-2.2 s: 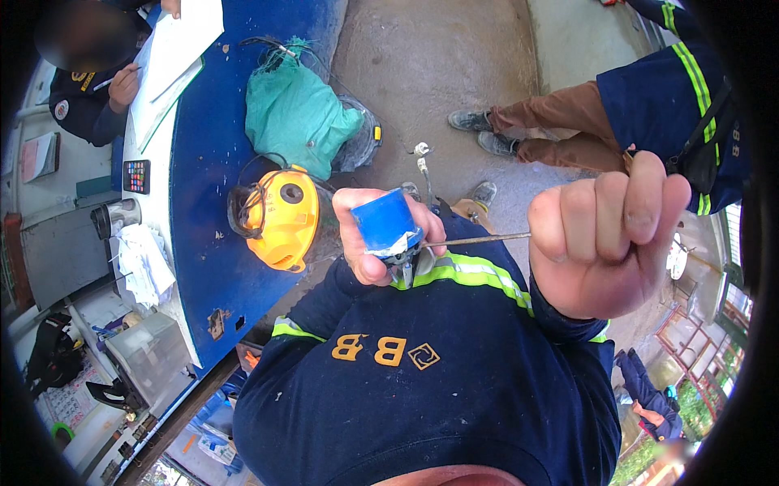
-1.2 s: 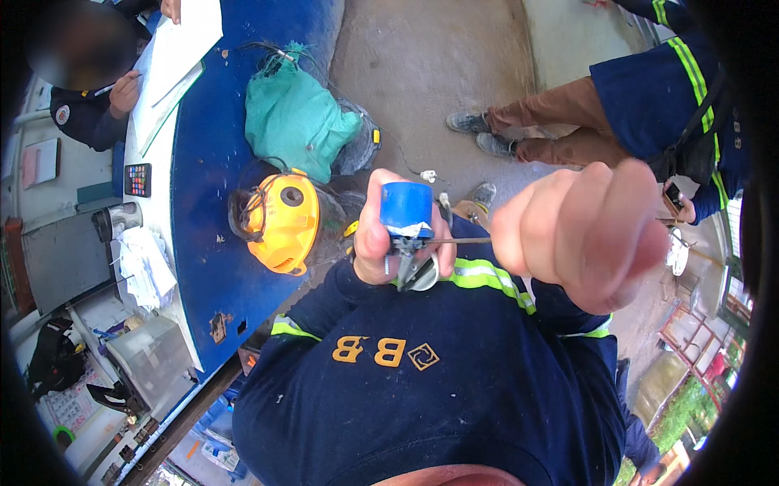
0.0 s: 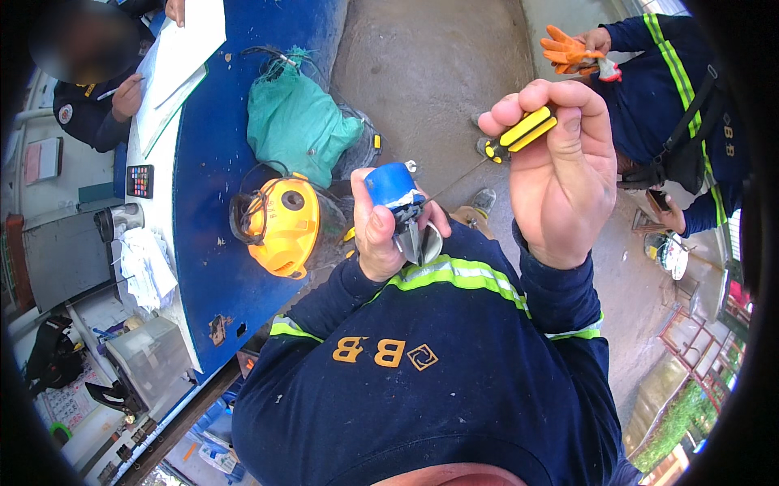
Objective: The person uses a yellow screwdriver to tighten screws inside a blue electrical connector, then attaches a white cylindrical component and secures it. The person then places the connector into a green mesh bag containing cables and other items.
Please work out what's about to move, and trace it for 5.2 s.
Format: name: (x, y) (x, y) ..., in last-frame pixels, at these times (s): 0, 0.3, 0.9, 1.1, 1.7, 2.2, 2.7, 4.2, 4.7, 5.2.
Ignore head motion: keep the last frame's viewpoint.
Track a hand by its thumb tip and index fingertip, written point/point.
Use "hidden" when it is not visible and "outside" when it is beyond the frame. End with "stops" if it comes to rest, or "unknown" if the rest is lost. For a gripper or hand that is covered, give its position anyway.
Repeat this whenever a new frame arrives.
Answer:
blue electrical connector: (393, 192) (390, 192) (385, 189) (380, 179) (387, 169) (340, 144) (238, 192) (223, 220) (256, 216) (285, 221)
yellow and black screwdriver: (509, 139) (503, 135) (518, 115) hidden hidden hidden (464, 181) (397, 206) (414, 217) (415, 221)
white cylindrical connector housing: (425, 244) (423, 243) (421, 238) (416, 225) (425, 218) (391, 201) (313, 240) (302, 266) (338, 254) (363, 253)
small white connector cap: (410, 166) (408, 168) (408, 161) (401, 163) hidden hidden (421, 146) (375, 189) (383, 198) (399, 202)
short black cable: hidden hidden hidden hidden (449, 205) (407, 179) (247, 251) (246, 293) (304, 265) (338, 252)
left hand: (371, 217)/(395, 183) (367, 219)/(391, 184) (370, 216)/(385, 178) (379, 201)/(383, 171) (366, 165)/(386, 162) (292, 149)/(367, 168) (200, 214)/(261, 215) (184, 246)/(253, 245) (218, 249)/(295, 232) (237, 253)/(319, 237)
right hand: (583, 121)/(558, 85) (558, 117)/(544, 77) (584, 107)/(570, 72) (500, 164)/(495, 158) (440, 207)/(449, 214) (426, 205)/(411, 180) (439, 132)/(434, 124) (384, 171)/(363, 171) (398, 171)/(365, 175) (399, 176)/(384, 178)

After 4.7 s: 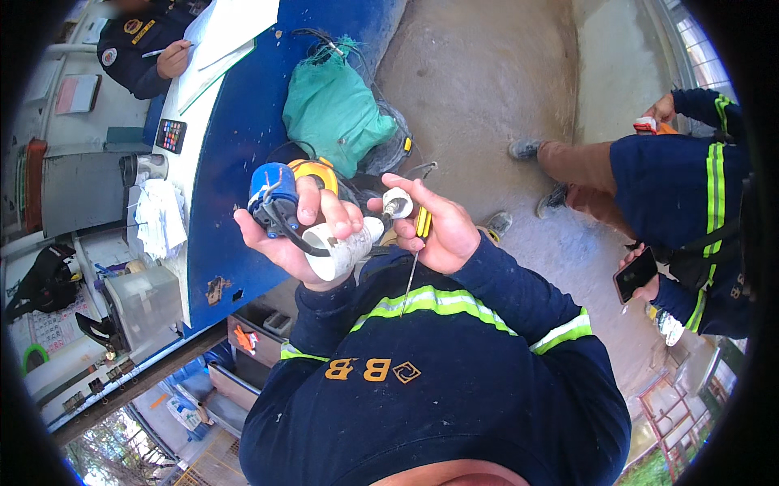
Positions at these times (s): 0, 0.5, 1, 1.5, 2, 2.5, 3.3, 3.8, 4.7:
blue electrical connector: (273, 197) (299, 207) (277, 223) (375, 176) (478, 188) (444, 160) (287, 218) (270, 236) (466, 270)
yellow and black screwdriver: (422, 227) (424, 231) (460, 200) (483, 239) (508, 290) (506, 325) (503, 352) (490, 308) (493, 328)
white cylindrical connector housing: (341, 248) (364, 251) (347, 272) (392, 219) (467, 225) (435, 194) (292, 254) (287, 269) (445, 323)
small white connector cap: (397, 203) (412, 209) (459, 181) (482, 205) (509, 261) (540, 397) (507, 331) (479, 285) (494, 296)
short black cable: (310, 249) (345, 244) (422, 202) (509, 251) (518, 288) (483, 227) (344, 262) (346, 345) hidden
left hand: (232, 219)/(306, 219) (249, 227)/(326, 228) (226, 245)/(303, 244) (349, 170)/(402, 180) (480, 182)/(480, 181) (450, 157)/(444, 154) (293, 218)/(288, 216) (271, 234)/(273, 230) (456, 288)/(465, 251)
right hand: (416, 181)/(385, 177) (417, 185)/(403, 184) (465, 173)/(461, 166) (477, 187)/(472, 181) (508, 239)/(502, 235) (550, 378)/(542, 383) (508, 318)/(510, 319) (478, 261)/(472, 247) (517, 291)/(496, 277)

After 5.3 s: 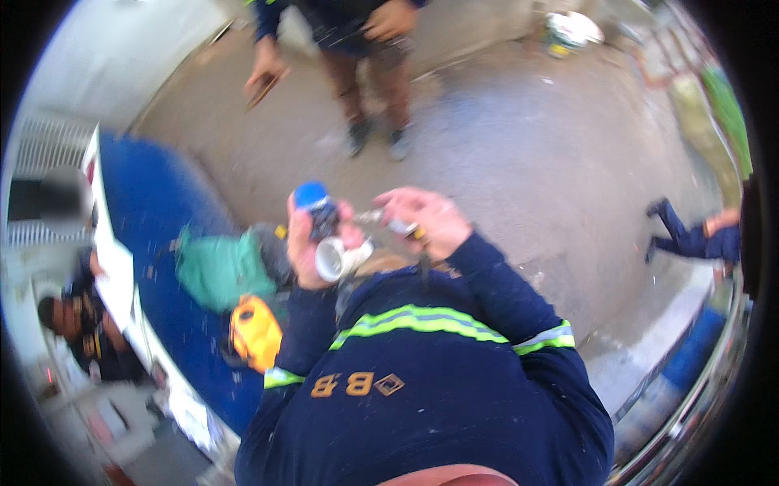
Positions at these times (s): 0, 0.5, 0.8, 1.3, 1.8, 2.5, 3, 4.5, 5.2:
blue electrical connector: (315, 208) (390, 199) (384, 209) (349, 209) (321, 209) (273, 215) (238, 216) (216, 244) (207, 235)
yellow and black screwdriver: (416, 234) (677, 343) (636, 135) (474, 231) (415, 260) (379, 259) (370, 247) hidden hidden
white cylindrical connector housing: (341, 256) (397, 255) (396, 265) (363, 258) (343, 258) (310, 258) (323, 227) (268, 259) (259, 249)
small white connector cap: (400, 222) (440, 220) (456, 219) (475, 217) (394, 229) (359, 240) (354, 218) (303, 260) (290, 245)
left hand: (294, 213)/(310, 197) (367, 199)/(382, 184) (350, 218)/(375, 200) (322, 211)/(345, 198) (312, 218)/(322, 199) (250, 234)/(276, 203) (229, 244)/(236, 203) (200, 266)/(221, 227) (191, 257)/(208, 228)
right hand: (390, 208)/(380, 208) (700, 312)/(708, 289) (664, 108)/(663, 113) (474, 211)/(473, 210) (399, 229)/(388, 210) (360, 226)/(357, 227) (346, 218)/(335, 204) (313, 263)/(321, 209) (306, 244)/(322, 184)

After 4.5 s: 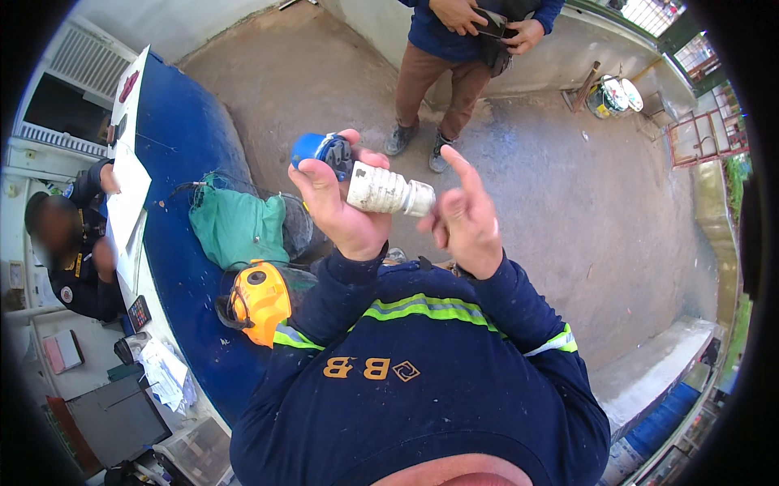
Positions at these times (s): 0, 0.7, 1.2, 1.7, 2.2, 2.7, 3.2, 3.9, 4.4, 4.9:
blue electrical connector: (321, 154) (312, 142) (321, 144) (316, 152) (341, 166) (356, 158) (380, 183) (431, 246) (443, 259) (441, 249)
yellow and black screwdriver: hidden hidden (440, 232) (447, 243) (442, 257) (443, 259) (446, 211) (469, 252) (477, 268) (480, 264)
white cylindrical connector housing: (379, 190) (371, 175) (392, 174) (399, 174) (423, 180) (426, 175) (414, 208) (417, 253) (413, 265) (412, 256)
small white connector cap: (420, 199) (411, 181) (428, 178) (439, 181) (449, 183) hidden hidden hidden hidden hidden
left hand: (294, 170)/(329, 141) (288, 156)/(308, 138) (301, 170)/(310, 132) (305, 197)/(293, 132) (348, 228)/(315, 145) (368, 215)/(342, 138) (415, 211)/(375, 161) (441, 279)/(420, 185) (433, 293)/(423, 246) (432, 286)/(419, 231)
right hand: (433, 205)/(440, 161) (435, 183)/(444, 140) (421, 189)/(407, 162) (427, 199)/(420, 157) (441, 205)/(428, 155) (448, 201)/(424, 156) (429, 201)/(413, 179) (435, 268)/(432, 229) (441, 283)/(440, 246) (437, 274)/(435, 233)

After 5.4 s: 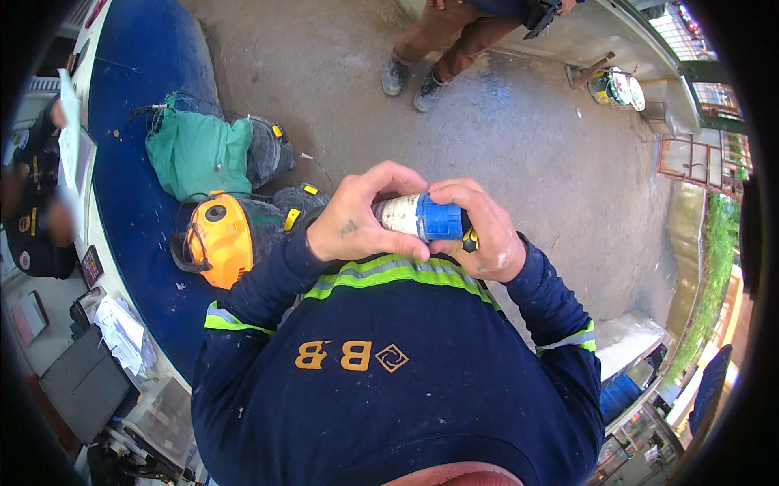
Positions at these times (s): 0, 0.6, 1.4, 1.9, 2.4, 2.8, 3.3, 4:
blue electrical connector: (439, 219) (400, 220) (384, 236) (389, 235) (394, 234) (404, 245) (357, 162) (394, 182)
yellow and black screwdriver: (470, 242) (456, 204) (493, 228) (481, 234) (458, 221) (447, 136) (445, 122) (445, 122)
white cylindrical connector housing: (399, 215) (370, 224) hidden hidden (364, 237) (376, 242) (343, 180) (397, 191)
left hand: (423, 261)/(421, 187) (413, 251)/(398, 190) (400, 259)/(379, 195) unknown
right hand: (429, 249)/(438, 194) (450, 266)/(449, 149) (492, 307)/(486, 202) (473, 315)/(461, 207) (486, 236)/(464, 207) (531, 199)/(522, 143) (550, 206)/(532, 199) (479, 171)/(480, 173)

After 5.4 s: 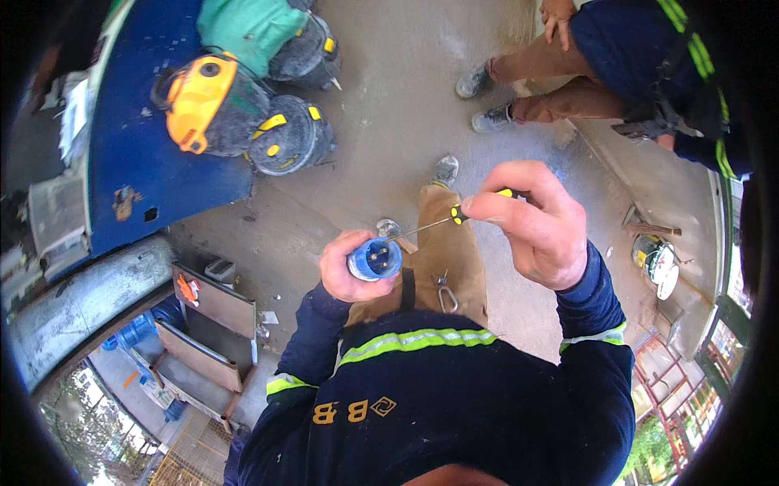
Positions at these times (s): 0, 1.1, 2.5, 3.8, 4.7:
blue electrical connector: (379, 259) (358, 325) (355, 350) (348, 330) (350, 335)
yellow and black screwdriver: (466, 211) (434, 386) hidden hidden hidden
white cylindrical connector housing: (358, 264) (332, 332) (337, 356) (336, 340) (335, 344)
left hand: (396, 274)/(363, 235) (381, 332)/(331, 306) (381, 357)/(337, 337) (374, 344)/(336, 313) (376, 350)/(342, 321)
right hand: (507, 218)/(474, 203) (412, 402)/(355, 427) (364, 460)/(352, 459) (340, 432)/(323, 433) (357, 429)/(308, 423)

